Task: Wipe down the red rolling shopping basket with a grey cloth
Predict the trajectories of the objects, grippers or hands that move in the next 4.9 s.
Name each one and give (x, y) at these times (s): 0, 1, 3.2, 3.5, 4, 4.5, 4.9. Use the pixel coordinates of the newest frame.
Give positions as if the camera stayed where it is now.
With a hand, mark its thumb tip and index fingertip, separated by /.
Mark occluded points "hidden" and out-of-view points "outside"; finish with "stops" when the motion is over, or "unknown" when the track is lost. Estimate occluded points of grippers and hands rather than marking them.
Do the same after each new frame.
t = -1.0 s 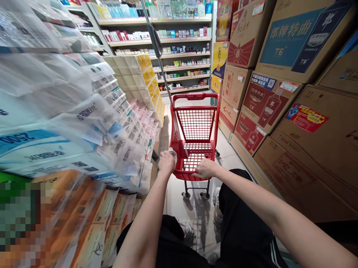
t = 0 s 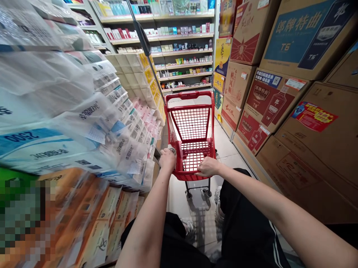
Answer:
grey cloth: (171, 151) (177, 160) (178, 153) (188, 164) (183, 156) stops
left hand: (172, 154)/(167, 152) (179, 161)/(174, 160) (179, 150)/(174, 153) (191, 161)/(186, 163) (185, 154)/(181, 157) (183, 152)/(179, 155) (186, 157)/(179, 150)
right hand: (196, 175)/(205, 172) (188, 161)/(197, 168) (198, 166)/(204, 170) (203, 164)/(209, 168) (201, 165)/(207, 168) (202, 166)/(208, 170) (204, 166)/(210, 170)

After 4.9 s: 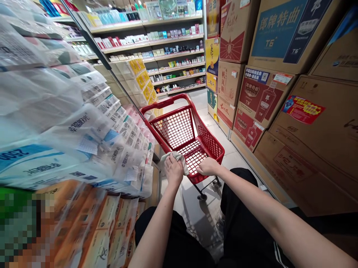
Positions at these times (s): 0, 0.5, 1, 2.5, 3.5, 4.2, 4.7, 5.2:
grey cloth: (175, 159) (173, 158) (185, 168) (185, 166) (180, 162) (178, 159) (184, 156) (187, 155)
left hand: (180, 160)/(172, 154) (181, 159)/(182, 158) (191, 171)/(192, 171) (192, 167)/(191, 167) (185, 158)/(185, 160) (184, 156)/(184, 159) (191, 152)/(190, 153) (194, 151)/(193, 152)
right hand: (198, 168)/(205, 171) (197, 169)/(203, 172) (201, 169)/(208, 171) (205, 161)/(211, 165) (203, 160)/(208, 164) (206, 158)/(212, 164) (202, 155)/(207, 162) (205, 151)/(209, 156)

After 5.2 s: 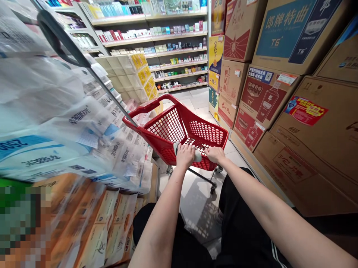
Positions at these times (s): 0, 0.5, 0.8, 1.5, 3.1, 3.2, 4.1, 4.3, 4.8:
red rolling shopping basket: (180, 135) (178, 136) (176, 138) (175, 138) (175, 141) stops
grey cloth: (187, 152) (186, 151) (197, 155) (173, 148) (186, 155) (175, 155) (163, 153) (162, 153) (182, 154)
left hand: (195, 149)/(193, 150) (193, 149)/(192, 147) (206, 153)/(203, 150) (182, 146)/(180, 145) (194, 153)/(193, 151) (183, 152)/(182, 150) (173, 150)/(172, 148) (174, 151)/(172, 147) (189, 153)/(188, 151)
right hand: (206, 149)/(210, 154) (213, 146)/(216, 152) (213, 145)/(216, 151) (214, 140)/(217, 147) (213, 145)/(216, 151) stops

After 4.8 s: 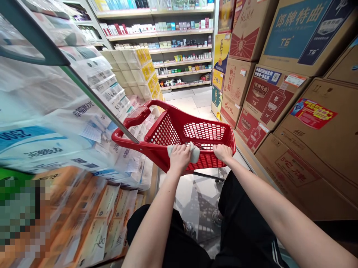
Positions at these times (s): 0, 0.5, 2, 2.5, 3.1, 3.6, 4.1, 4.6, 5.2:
grey cloth: (185, 152) (171, 152) (177, 149) (168, 148) (196, 151) (196, 152) (154, 146) (167, 147) (169, 150)
left hand: (192, 151)/(191, 149) (183, 150)/(180, 150) (185, 151)/(186, 148) (179, 149)/(178, 146) (207, 153)/(204, 151) (206, 154)/(202, 151) (164, 148)/(169, 144) (175, 151)/(180, 147) (181, 151)/(176, 150)
right hand: (216, 145)/(217, 151) (216, 146)/(218, 152) (216, 145)/(217, 152) (221, 145)/(225, 152) (220, 146)/(224, 153) stops

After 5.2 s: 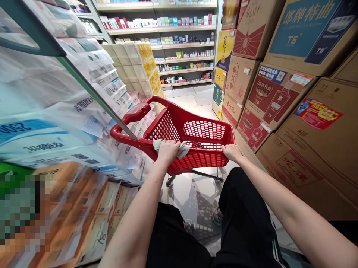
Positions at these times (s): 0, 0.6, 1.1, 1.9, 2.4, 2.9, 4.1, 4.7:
grey cloth: (171, 147) (187, 151) (177, 147) (171, 147) (172, 146) (163, 152) (167, 154) (157, 153)
left hand: (183, 148)/(179, 148) (198, 152)/(194, 150) (184, 150)/(188, 146) (181, 149)/(179, 147) (178, 154)/(179, 144) (174, 156)/(166, 150) (173, 156)/(167, 150) (163, 155)/(159, 151)
right hand: (223, 146)/(225, 153) (222, 147)/(225, 153) (222, 146)/(225, 153) (209, 146)/(212, 152) (208, 146)/(213, 154) (208, 148)/(213, 157) (209, 151)/(214, 161) (209, 151)/(214, 162)

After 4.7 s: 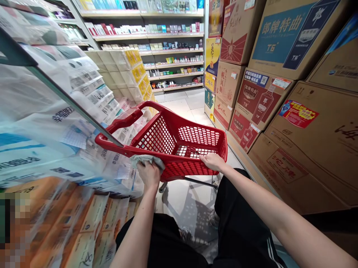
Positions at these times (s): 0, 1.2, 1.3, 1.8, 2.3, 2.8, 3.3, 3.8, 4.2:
grey cloth: (148, 161) (157, 172) (158, 172) (180, 162) (173, 158) (166, 154) (143, 151) (202, 154) (189, 155)
right hand: (200, 156)/(207, 166) (200, 156)/(206, 166) (200, 155)/(207, 165) (200, 154)/(206, 163) (201, 155)/(207, 165) (203, 154)/(209, 164) (203, 152)/(208, 162) (217, 138)/(204, 147) (214, 139)/(212, 147)

